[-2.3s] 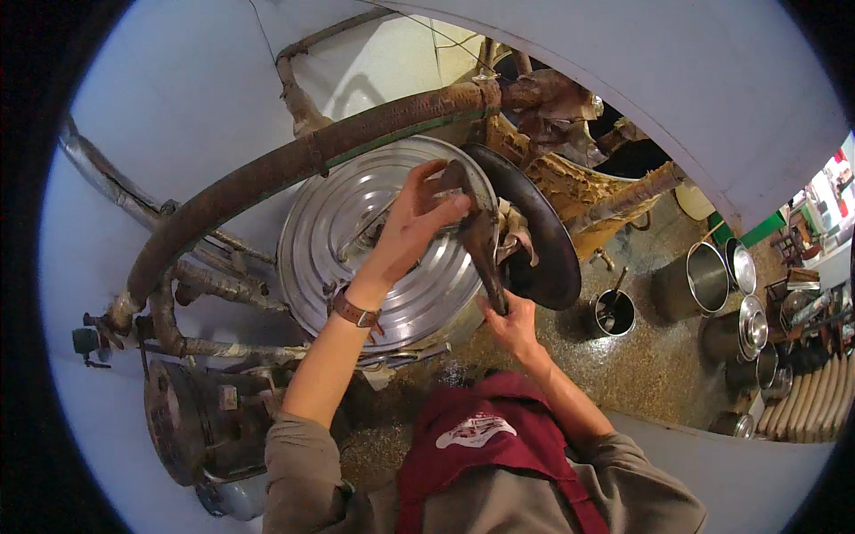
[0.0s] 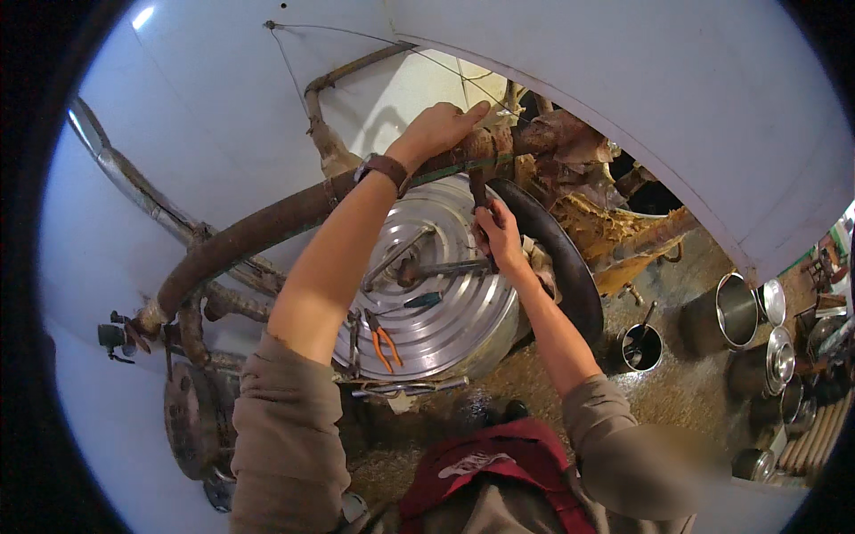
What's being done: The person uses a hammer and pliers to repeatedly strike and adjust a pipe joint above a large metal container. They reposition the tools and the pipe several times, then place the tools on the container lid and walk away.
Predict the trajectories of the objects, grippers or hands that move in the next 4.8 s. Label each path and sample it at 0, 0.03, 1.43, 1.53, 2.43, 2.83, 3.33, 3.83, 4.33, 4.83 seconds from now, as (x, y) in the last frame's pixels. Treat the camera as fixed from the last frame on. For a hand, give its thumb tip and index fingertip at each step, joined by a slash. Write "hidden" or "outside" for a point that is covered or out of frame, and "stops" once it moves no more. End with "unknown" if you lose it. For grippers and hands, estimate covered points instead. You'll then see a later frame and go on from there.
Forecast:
left hand: (487, 110)/(454, 139) (486, 109)/(453, 138) (467, 174)/(467, 129) (469, 171)/(471, 120) (467, 172)/(469, 121) (471, 172)/(475, 122) (471, 171)/(477, 116) (467, 169)/(465, 117) (475, 133)/(464, 117) (465, 119)/(456, 115)
right hand: (477, 209)/(474, 216) (475, 209)/(474, 215) (480, 184)/(465, 177) (481, 184)/(464, 177) (486, 179)/(467, 176) (487, 178)/(471, 174) (488, 177)/(467, 176) (489, 177)/(465, 179) stops

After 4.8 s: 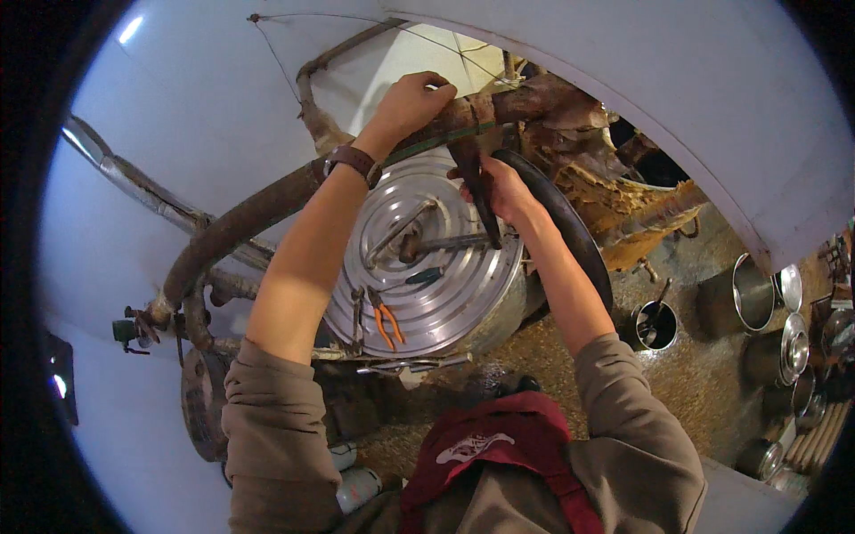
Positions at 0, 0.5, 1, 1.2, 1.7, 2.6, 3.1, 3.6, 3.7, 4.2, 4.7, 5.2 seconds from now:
rusty pipe wrench: (468, 160) (466, 160) (467, 154) (472, 151) (476, 254) (497, 267) (489, 244) (476, 180) (476, 176) (464, 150) (467, 142) (467, 153)
left hand: (451, 90)/(444, 87) (445, 89)/(434, 90) (448, 90)/(442, 88) (431, 100)/(417, 79) (461, 225)/(459, 228) (496, 218)/(485, 225) (483, 180)/(453, 169) (474, 85)/(444, 94) (480, 83)/(445, 112) (480, 87)/(443, 96) (488, 132)/(452, 87) (488, 132)/(453, 87)
right hand: (480, 150)/(458, 157) (474, 147)/(453, 155) (476, 144)/(457, 152) (484, 144)/(477, 144) (490, 268)/(499, 258) (510, 276)/(500, 268) (490, 258)/(487, 254) (482, 178)/(473, 186) (484, 173)/(467, 176) (459, 162)/(455, 148) (455, 158)/(457, 147) (449, 176)/(457, 172)

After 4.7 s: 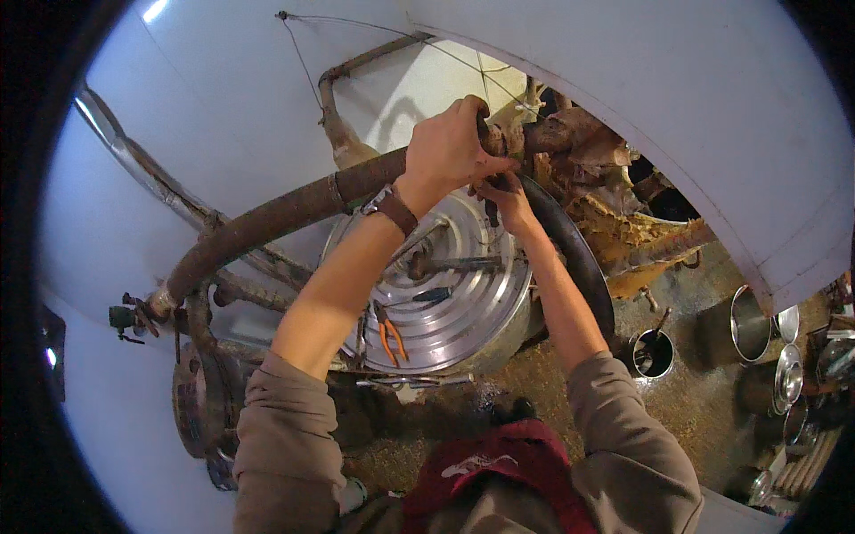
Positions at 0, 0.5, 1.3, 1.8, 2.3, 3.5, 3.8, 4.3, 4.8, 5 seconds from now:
rusty pipe wrench: (489, 167) (488, 178) (497, 173) (485, 170) (476, 179) (487, 179) (489, 185) (482, 176) (484, 161) (484, 177)
left hand: (512, 160)/(481, 111) (513, 160)/(481, 112) (497, 170)/(480, 112) (494, 123)/(468, 109) (471, 111)/(463, 107) (480, 103)/(468, 107) (496, 152)/(469, 109) (492, 165)/(474, 106) (490, 167)/(469, 105) (489, 167)/(467, 108)
right hand: (474, 182)/(476, 170) (467, 198)/(473, 194) (482, 203)/(489, 199) (491, 161)/(469, 171) (486, 166)/(473, 164) (482, 186)/(476, 180) (492, 191)/(479, 193) (467, 200)/(474, 181) (470, 177)/(474, 162) (467, 190)/(470, 190)

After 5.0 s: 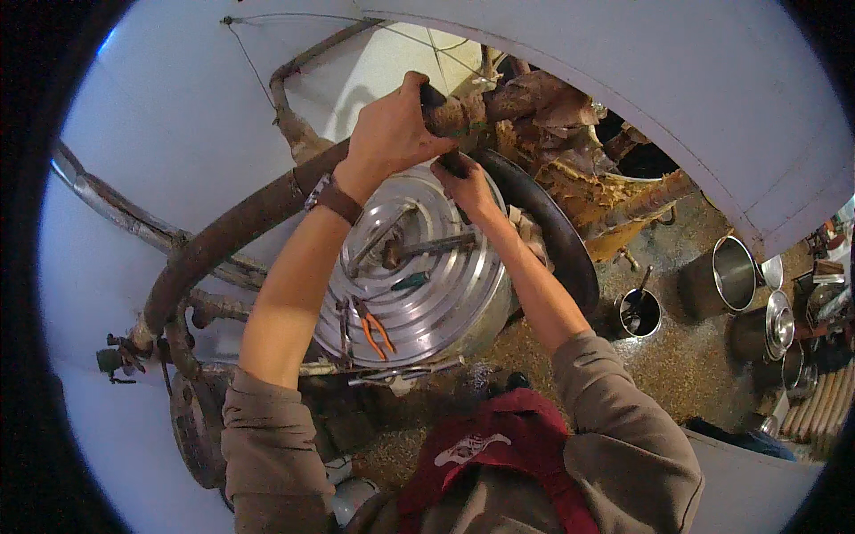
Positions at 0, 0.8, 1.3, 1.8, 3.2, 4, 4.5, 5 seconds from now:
rusty pipe wrench: (448, 154) (445, 158) (454, 157) (461, 155) (456, 159) (466, 153) (457, 140) (459, 148)
left hand: (452, 142)/(422, 84) (451, 140)/(421, 84) (459, 143)/(424, 88) (459, 141)/(426, 90) (453, 141)/(422, 91) (452, 146)/(451, 75) stops
right hand: (432, 169)/(435, 170) (451, 140)/(428, 145) (457, 142)/(446, 153) (471, 139)/(454, 146) (451, 190)/(457, 199) (458, 163)/(460, 162) (445, 150)/(447, 151) (449, 156)/(452, 157)

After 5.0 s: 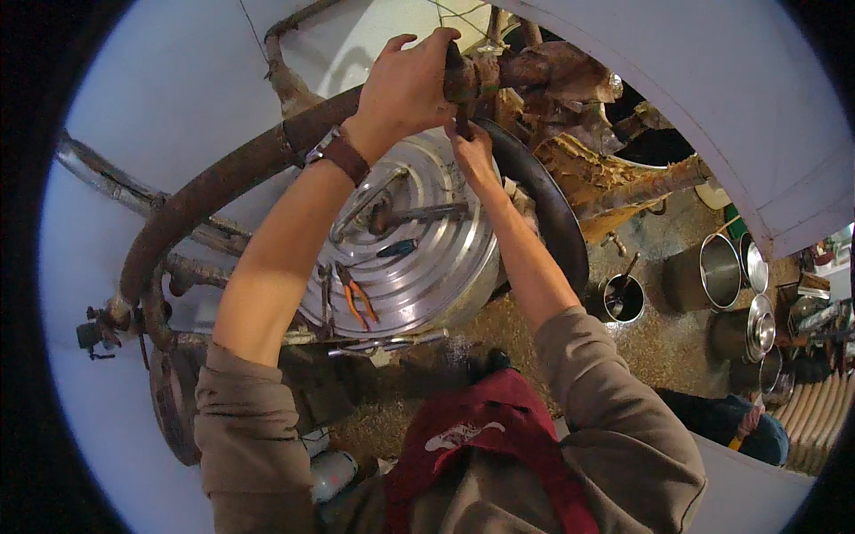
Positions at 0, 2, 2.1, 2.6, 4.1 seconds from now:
rusty pipe wrench: (461, 112) (482, 136) (482, 135) (471, 130) (553, 107)
left hand: (455, 95)/(458, 36) (367, 112)/(361, 95) stops
right hand: (449, 121)/(451, 122) (478, 196)/(487, 202) (479, 199)/(487, 202) (518, 211)/(496, 218) (532, 231)/(526, 216)

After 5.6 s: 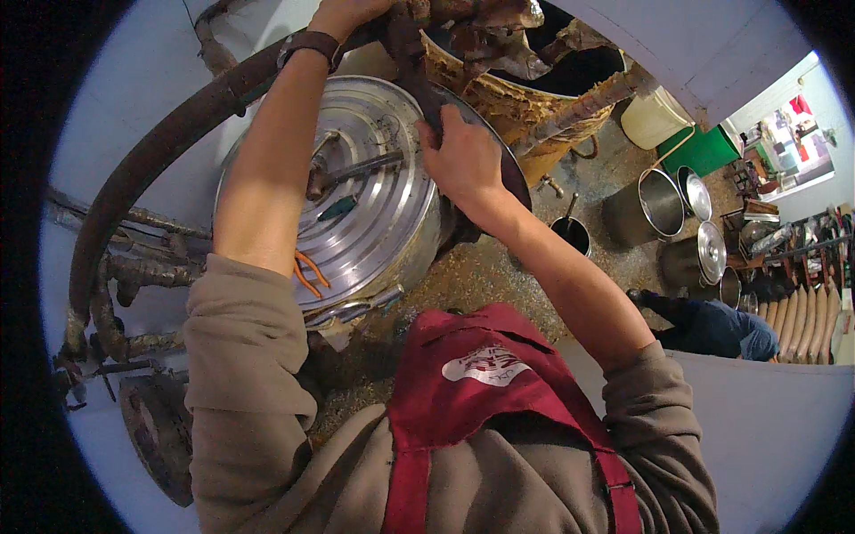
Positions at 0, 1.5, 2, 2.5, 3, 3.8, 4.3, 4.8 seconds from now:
rusty pipe wrench: (412, 64) (420, 47) (415, 57) (418, 22) (472, 62) (410, 27) (415, 51) (417, 66)
left hand: outside/(361, 5) (374, 2)/(386, 3) outside outside outside outside outside/(381, 10) (371, 2)/(367, 11)
right hand: (422, 127)/(445, 123) (455, 114)/(465, 102) (442, 125)/(454, 96) (447, 77)/(439, 86) (487, 82)/(470, 77) (424, 36)/(417, 64) (424, 108)/(432, 75) (430, 130)/(450, 116)

